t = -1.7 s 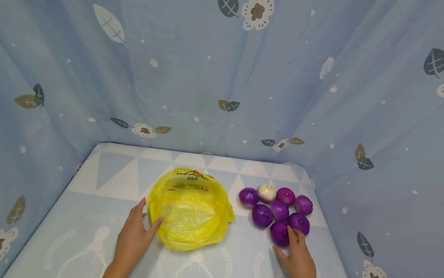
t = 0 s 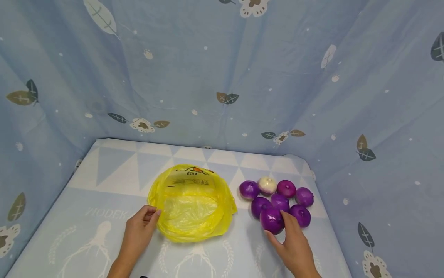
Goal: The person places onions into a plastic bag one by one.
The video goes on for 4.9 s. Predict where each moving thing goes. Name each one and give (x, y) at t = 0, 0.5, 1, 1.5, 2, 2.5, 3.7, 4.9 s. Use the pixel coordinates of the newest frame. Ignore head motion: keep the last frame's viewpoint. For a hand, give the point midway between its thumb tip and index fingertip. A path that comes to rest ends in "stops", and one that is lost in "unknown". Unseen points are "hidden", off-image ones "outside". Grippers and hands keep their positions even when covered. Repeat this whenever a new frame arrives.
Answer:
purple onion: (272, 220) (236, 207) (199, 197) (183, 192) (177, 182) stops
right hand: (272, 222) (235, 210) (197, 199) (181, 192) (173, 182) (173, 182) (193, 189) (281, 207)

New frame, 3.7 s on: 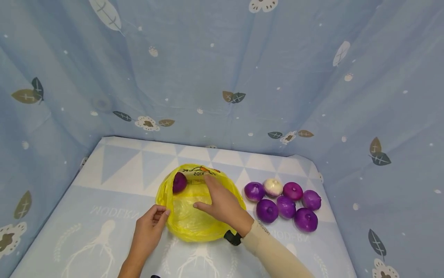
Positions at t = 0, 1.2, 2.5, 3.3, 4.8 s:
purple onion: (306, 219) (306, 219) (304, 218) (306, 219) (290, 203)
right hand: (197, 190) (288, 211) (305, 219) (306, 220) (290, 205)

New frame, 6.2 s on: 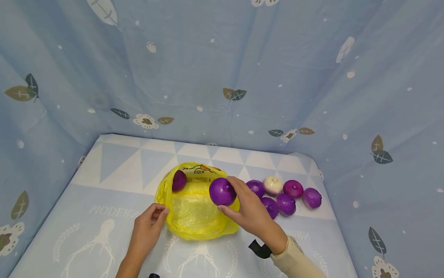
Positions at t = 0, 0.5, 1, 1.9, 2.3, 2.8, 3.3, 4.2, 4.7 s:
purple onion: (223, 192) (206, 191) (199, 184) (197, 180) stops
right hand: (220, 194) (206, 191) (198, 184) (196, 181) (197, 181) (198, 183) (200, 187) (253, 193) (268, 201)

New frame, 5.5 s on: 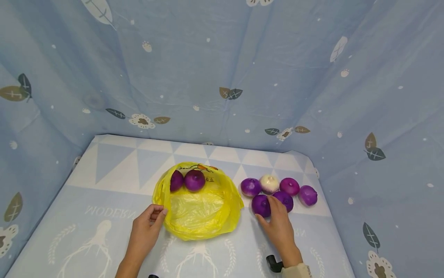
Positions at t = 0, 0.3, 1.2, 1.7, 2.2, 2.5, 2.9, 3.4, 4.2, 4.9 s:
purple onion: (262, 205) (262, 205) (261, 206) (261, 205) (262, 204) (259, 202) (252, 201) (229, 206) (214, 207) (215, 195)
right hand: (261, 206) (260, 207) (259, 207) (261, 207) (260, 205) (258, 204) (251, 204) (229, 208) (212, 209) (215, 197)

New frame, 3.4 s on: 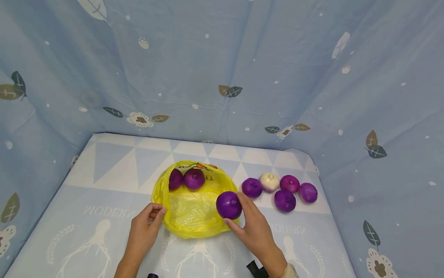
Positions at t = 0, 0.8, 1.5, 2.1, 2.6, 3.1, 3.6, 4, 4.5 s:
purple onion: (229, 205) (214, 207) (215, 194) (214, 185) (214, 179) stops
right hand: (229, 207) (211, 208) (214, 196) (214, 186) (214, 180) (211, 178) (211, 178) (212, 180) (213, 186)

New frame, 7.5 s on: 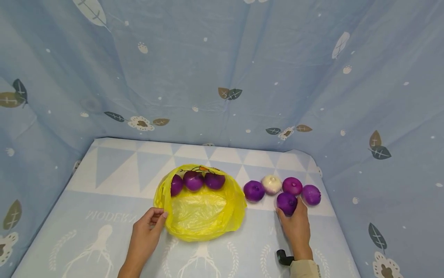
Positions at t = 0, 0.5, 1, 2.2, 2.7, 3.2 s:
purple onion: (287, 203) (287, 204) (288, 205) (259, 198) (240, 196) (214, 198)
right hand: (288, 204) (288, 205) (289, 208) (260, 201) (240, 198) (215, 199)

